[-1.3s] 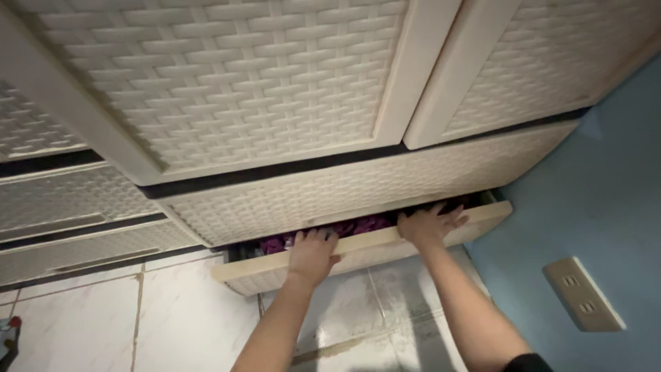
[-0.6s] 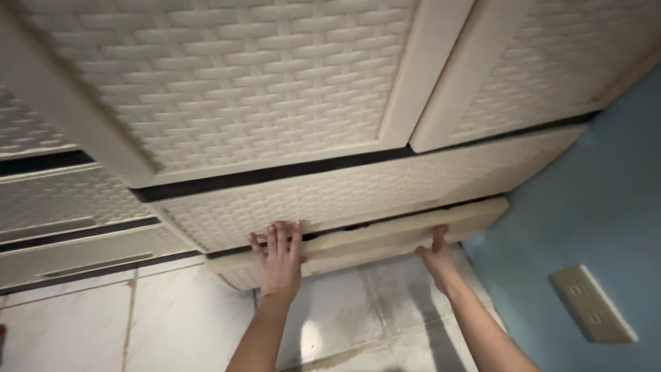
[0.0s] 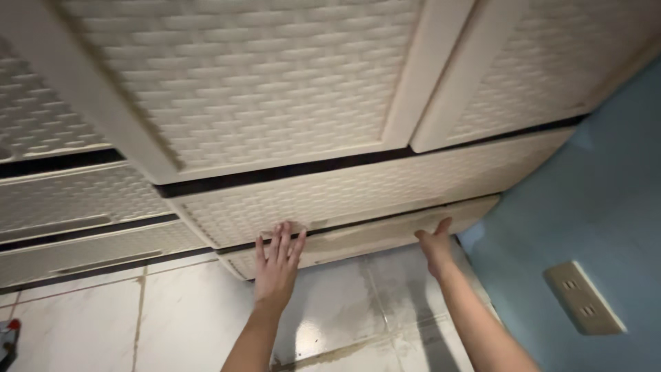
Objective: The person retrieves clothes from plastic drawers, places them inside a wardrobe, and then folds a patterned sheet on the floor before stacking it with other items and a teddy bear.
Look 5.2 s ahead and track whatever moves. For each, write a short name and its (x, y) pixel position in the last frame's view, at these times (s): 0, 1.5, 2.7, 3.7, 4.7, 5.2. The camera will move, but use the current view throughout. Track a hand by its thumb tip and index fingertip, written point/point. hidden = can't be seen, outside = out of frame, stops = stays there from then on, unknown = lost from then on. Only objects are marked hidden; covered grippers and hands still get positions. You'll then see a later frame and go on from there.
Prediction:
wide cream wicker-pattern drawer: (362, 242) (366, 270) stops
left hand: (296, 259)/(303, 229) (331, 361)/(335, 320) outside unknown
right hand: (418, 233)/(448, 220) outside outside unknown

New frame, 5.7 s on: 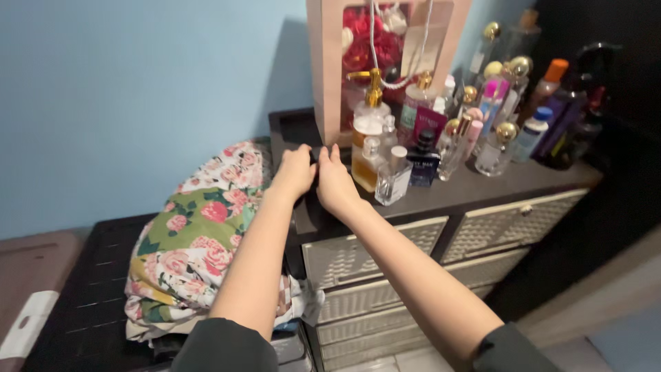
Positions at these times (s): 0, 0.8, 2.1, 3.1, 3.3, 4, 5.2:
small black earbud case: (315, 155) (354, 174) stops
left hand: (318, 165)/(310, 150) (331, 174)/(307, 143) outside outside outside outside outside
right hand: (329, 182)/(327, 149) (359, 225)/(346, 200) outside outside outside outside outside

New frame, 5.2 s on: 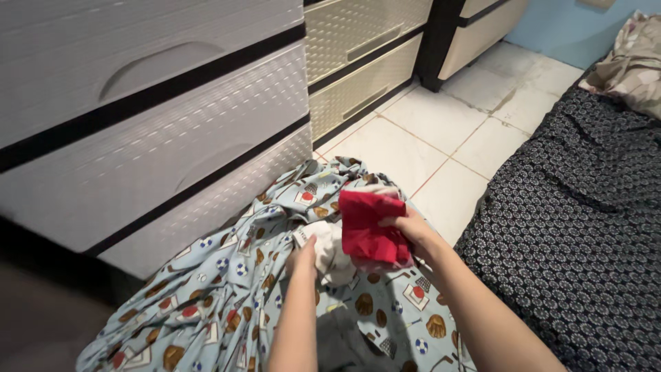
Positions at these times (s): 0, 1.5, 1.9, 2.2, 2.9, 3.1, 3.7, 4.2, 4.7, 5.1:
folded white underwear: (326, 251) outside outside outside outside outside outside outside outside outside
stack of red and pink underwear: (374, 227) hidden hidden hidden outside outside outside outside outside outside
left hand: (315, 236)/(308, 247) outside outside outside outside outside outside outside outside outside
right hand: (382, 223)/(378, 208) outside unknown

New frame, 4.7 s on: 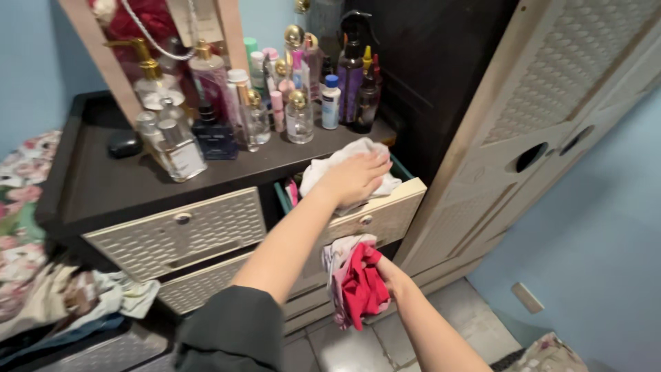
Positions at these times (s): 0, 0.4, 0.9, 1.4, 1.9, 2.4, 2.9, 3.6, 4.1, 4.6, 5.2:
stack of red and pink underwear: (357, 281) (359, 282) (368, 271) (381, 249) (379, 251) (378, 243) (383, 230) (367, 220) (357, 207) (423, 251) (524, 238)
small cream drawer with lock: (370, 222) (363, 223) (357, 209) (354, 213) (354, 209) (348, 212) (338, 213) (334, 207) (335, 191) (332, 207) (332, 207)
left hand: (381, 180)/(390, 162) (376, 184)/(385, 162) (362, 179)/(383, 154) (340, 185)/(339, 186) (375, 185)/(389, 166) (379, 192)/(383, 162) (345, 199)/(330, 180) (311, 193)/(343, 174) (311, 164)/(332, 123) (420, 233)/(394, 198) (492, 193)/(518, 202)
right hand: (361, 243)/(355, 256) (366, 246)/(357, 256) (356, 242)/(359, 247) (371, 236)/(366, 229) (379, 236)/(368, 227) (379, 231)/(365, 223) (381, 218)/(360, 207) (373, 207)/(349, 197) (355, 195)/(336, 177) (421, 230)/(404, 221) (538, 203)/(513, 203)

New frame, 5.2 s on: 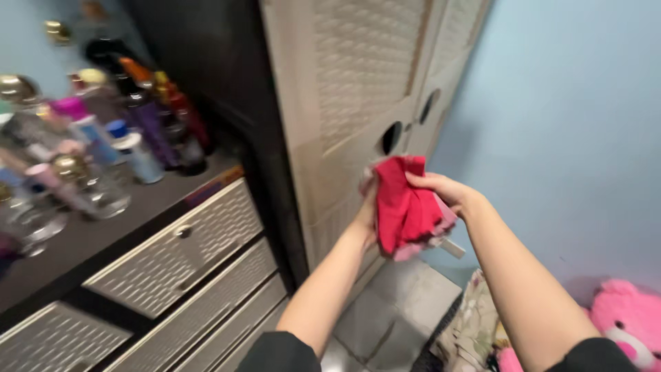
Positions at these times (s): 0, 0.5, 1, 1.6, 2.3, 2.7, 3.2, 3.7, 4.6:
stack of red and pink underwear: (408, 207) (419, 177) (401, 173) (414, 180) (361, 197) (354, 191) (398, 189) (364, 167) (370, 171)
cream wardrobe door: (434, 109) (434, 109) (431, 102) (438, 116) (458, 126) (489, 116) (447, 127) stops
small plain cream drawer: hidden hidden hidden hidden (413, 203) (413, 203) (413, 203) (413, 203) (387, 201)
left hand: (368, 173)/(398, 172) (408, 148)/(402, 154) (390, 153)/(379, 157) (400, 156)/(390, 161) (352, 176)/(339, 181) (344, 172)/(330, 181) (392, 167)/(379, 169) (352, 152)/(344, 158) (357, 153)/(348, 157)
right hand: (407, 171)/(392, 176) (423, 154)/(409, 157) (399, 119)/(403, 112) (405, 140)/(415, 126) (429, 198)/(422, 183) (475, 177)/(470, 156) (423, 204)/(414, 187) (382, 215)/(378, 209) (368, 222)/(371, 218)

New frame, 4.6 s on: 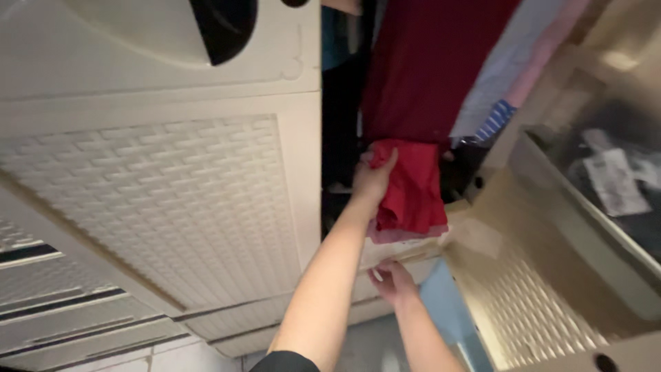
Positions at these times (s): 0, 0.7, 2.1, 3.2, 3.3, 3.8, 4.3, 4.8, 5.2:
stack of red and pink underwear: (408, 191) (434, 242) (404, 233) (403, 236) (407, 234) (384, 237) hidden hidden hidden
small plain cream drawer: (398, 253) (436, 295) (408, 278) (422, 265) (424, 265) (413, 278) (400, 267) (401, 267) (404, 243)
left hand: (396, 151)/(385, 153) (446, 213)/(448, 197) (407, 258)/(416, 235) (417, 242)/(416, 236) (418, 243)/(414, 240) (409, 279)/(405, 250) (371, 265)/(385, 236) (375, 259)/(384, 239) (378, 235)/(382, 213)
right hand: (382, 267)/(389, 264) (401, 323)/(404, 327) (431, 270)/(434, 272) (394, 284)/(413, 285) (397, 282)/(420, 285) (399, 283)/(427, 285) (414, 254)/(422, 234) (415, 257)/(419, 228) (409, 223)/(414, 198)

